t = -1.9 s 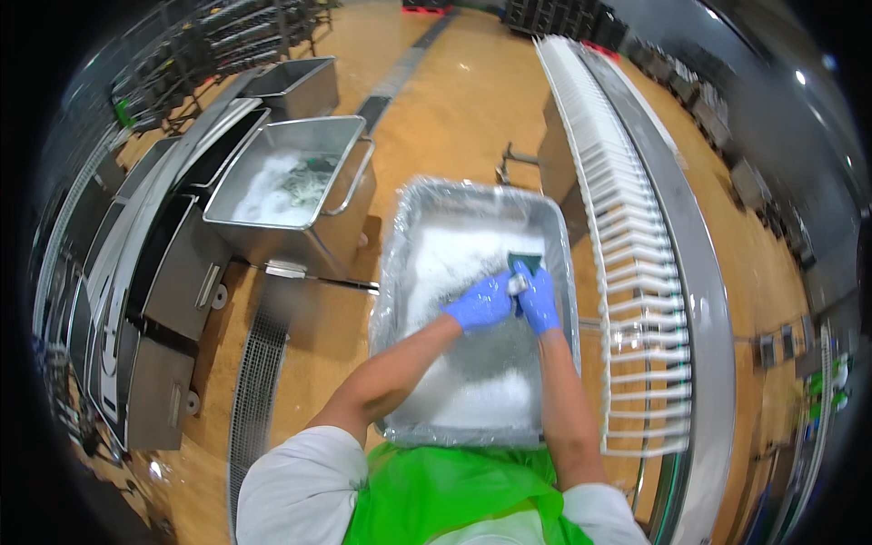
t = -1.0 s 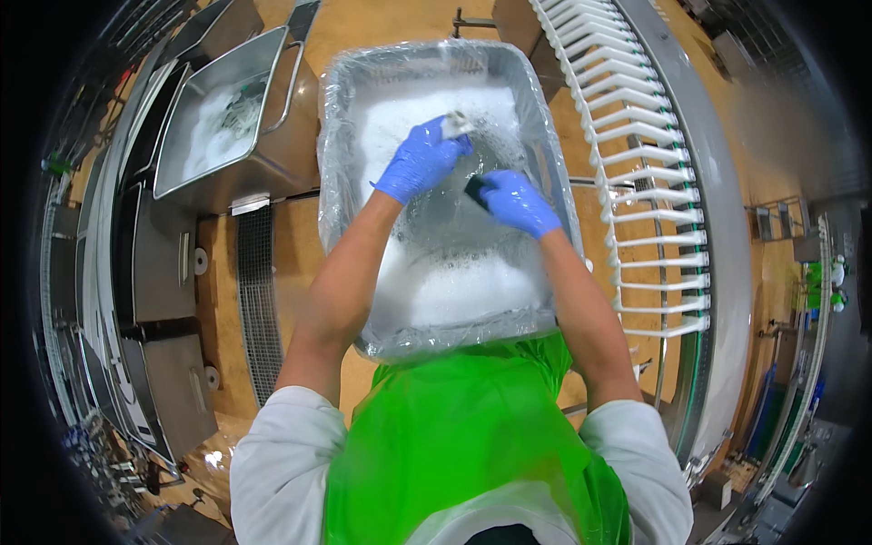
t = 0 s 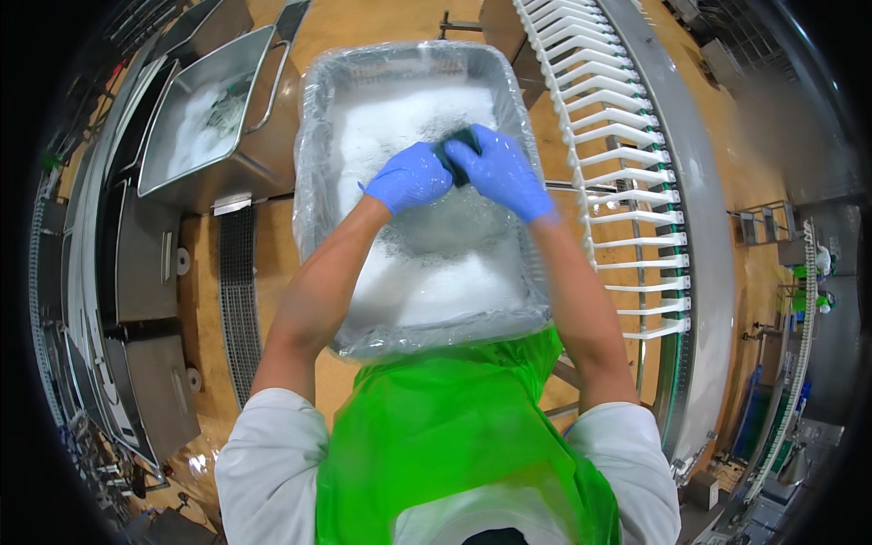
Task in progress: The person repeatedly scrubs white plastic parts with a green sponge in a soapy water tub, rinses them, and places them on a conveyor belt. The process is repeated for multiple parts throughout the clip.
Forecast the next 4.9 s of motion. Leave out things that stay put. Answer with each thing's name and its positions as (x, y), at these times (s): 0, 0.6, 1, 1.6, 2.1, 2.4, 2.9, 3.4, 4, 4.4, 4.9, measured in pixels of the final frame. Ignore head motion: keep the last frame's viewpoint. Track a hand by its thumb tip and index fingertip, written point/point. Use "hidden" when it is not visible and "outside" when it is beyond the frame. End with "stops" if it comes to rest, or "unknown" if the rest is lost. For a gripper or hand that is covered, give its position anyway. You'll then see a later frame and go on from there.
green scouring sponge: (456, 153) (464, 138) (470, 140) (469, 139) (474, 139) (464, 153) (452, 162) (455, 144) (476, 132) (471, 168) (478, 255)
white plastic hook: hidden (448, 204) (442, 143) (374, 182) (363, 168) (357, 159) (417, 123) (427, 141) (453, 165) (466, 201) (462, 196)
left hand: (450, 171)/(451, 165) (458, 177)/(470, 171) (446, 164)/(452, 156) (471, 162)/(458, 136) (459, 160)/(447, 148) (453, 170)/(446, 160) (418, 127)/(432, 128) (442, 147)/(449, 154) (455, 186)/(468, 180) (464, 220)/(468, 223) (474, 209)/(464, 210)
right hand: (454, 146)/(460, 143) (459, 124)/(453, 152) (474, 146)/(474, 148) (473, 131)/(476, 127) (465, 141)/(465, 142) (454, 143)/(450, 152) (446, 161)/(447, 162) (444, 133)/(444, 133) (470, 129)/(464, 137) (474, 165)/(474, 173) (487, 257)/(484, 248)

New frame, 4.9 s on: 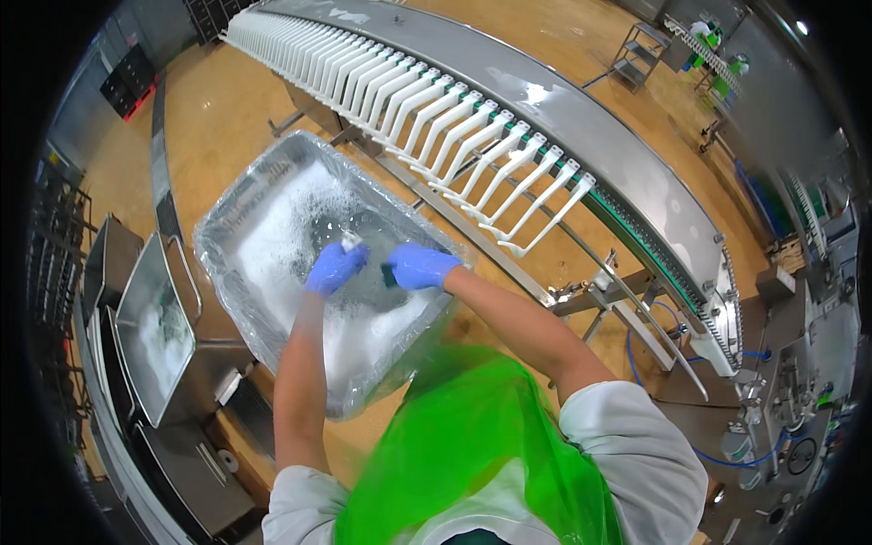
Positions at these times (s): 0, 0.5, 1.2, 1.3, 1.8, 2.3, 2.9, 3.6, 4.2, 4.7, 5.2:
green scouring sponge: (390, 274) (333, 273) hidden hidden hidden hidden hidden hidden hidden (372, 296) (392, 370)
white plastic hook: (350, 244) (315, 269) (318, 305) (327, 304) (364, 346) (376, 368) hidden hidden hidden (339, 364) (344, 382)
left hand: (363, 246)/(362, 253) (276, 248)/(295, 225) (313, 321)/(318, 316) (331, 323)/(338, 324) (393, 383)/(374, 371) (380, 371)/(376, 349) (349, 319)/(342, 331) (318, 292)/(342, 271) (328, 281)/(336, 268) (267, 340)/(285, 348) (268, 352)/(281, 360)
right hand: (395, 270)/(392, 266) (344, 320)/(339, 247) (359, 308)/(357, 296) (366, 310)/(363, 297) (409, 348)/(414, 340) (443, 409)/(449, 398) (409, 334)/(405, 326) (365, 362)/(362, 359) (370, 353)/(369, 344) (358, 306)/(367, 297) (384, 369)/(384, 370)

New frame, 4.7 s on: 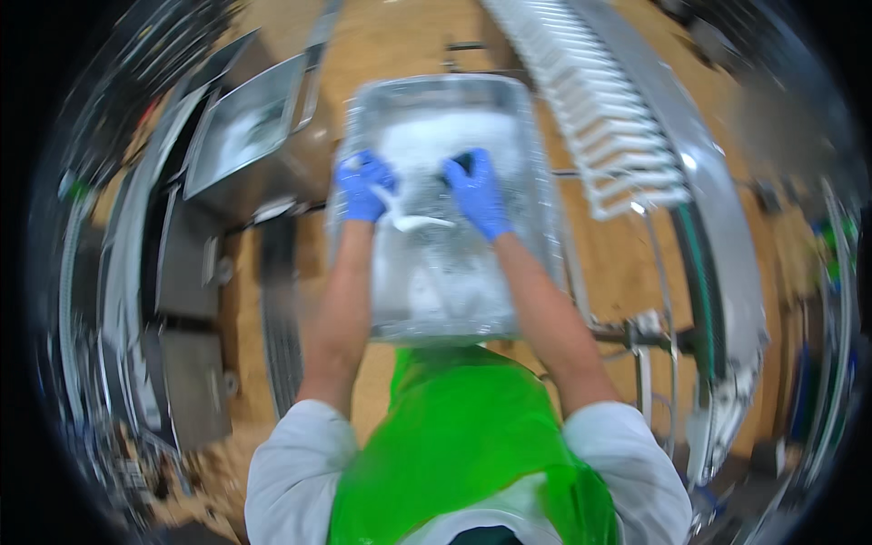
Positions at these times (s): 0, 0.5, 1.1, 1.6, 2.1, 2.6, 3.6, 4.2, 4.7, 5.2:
green scouring sponge: (461, 166) (438, 222) (468, 190) (458, 172) (474, 174) hidden hidden hidden hidden hidden
white plastic hook: (392, 208) (392, 209) (397, 201) (436, 163) (456, 182) (470, 147) (639, 212) (634, 213) (640, 219) (640, 219)
left hand: (352, 151)/(361, 165) (353, 144)/(356, 156) (357, 148)/(371, 151) (440, 174)/(444, 142) (446, 195)/(456, 150) (482, 137)/(481, 101) (675, 207)/(686, 190) (680, 204)/(685, 191) (634, 204)/(644, 193) (422, 214)/(416, 204)
right hand: (445, 164)/(455, 167) (433, 212)/(430, 220) (458, 176)/(461, 186) (458, 164)/(460, 160) (461, 166)/(459, 182) (448, 191)/(449, 188) (466, 204)/(462, 185) (463, 203)/(458, 186) (456, 212)/(455, 199) (473, 223)/(469, 220)

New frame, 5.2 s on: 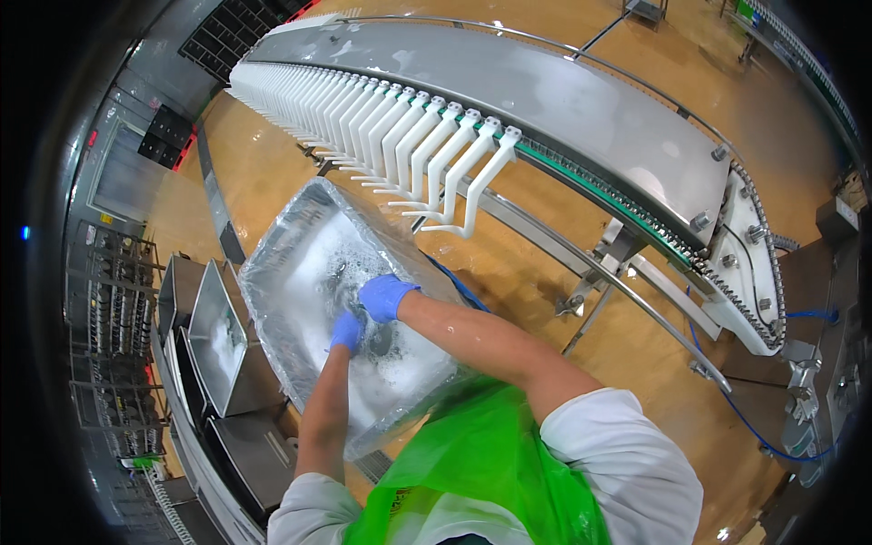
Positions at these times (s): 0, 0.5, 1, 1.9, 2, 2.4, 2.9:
left hand: (363, 316)/(356, 311) (382, 355)/(377, 349) (398, 339)/(398, 331) (377, 273)/(363, 264) (379, 273)/(365, 263) (366, 288)/(353, 281) (385, 312)/(375, 305)
right hand: (376, 311)/(376, 309) (510, 152)/(511, 142) (513, 142)/(517, 138) (505, 138)/(515, 139) (503, 137)/(513, 137) (511, 141)/(525, 138) (508, 142)/(522, 139)

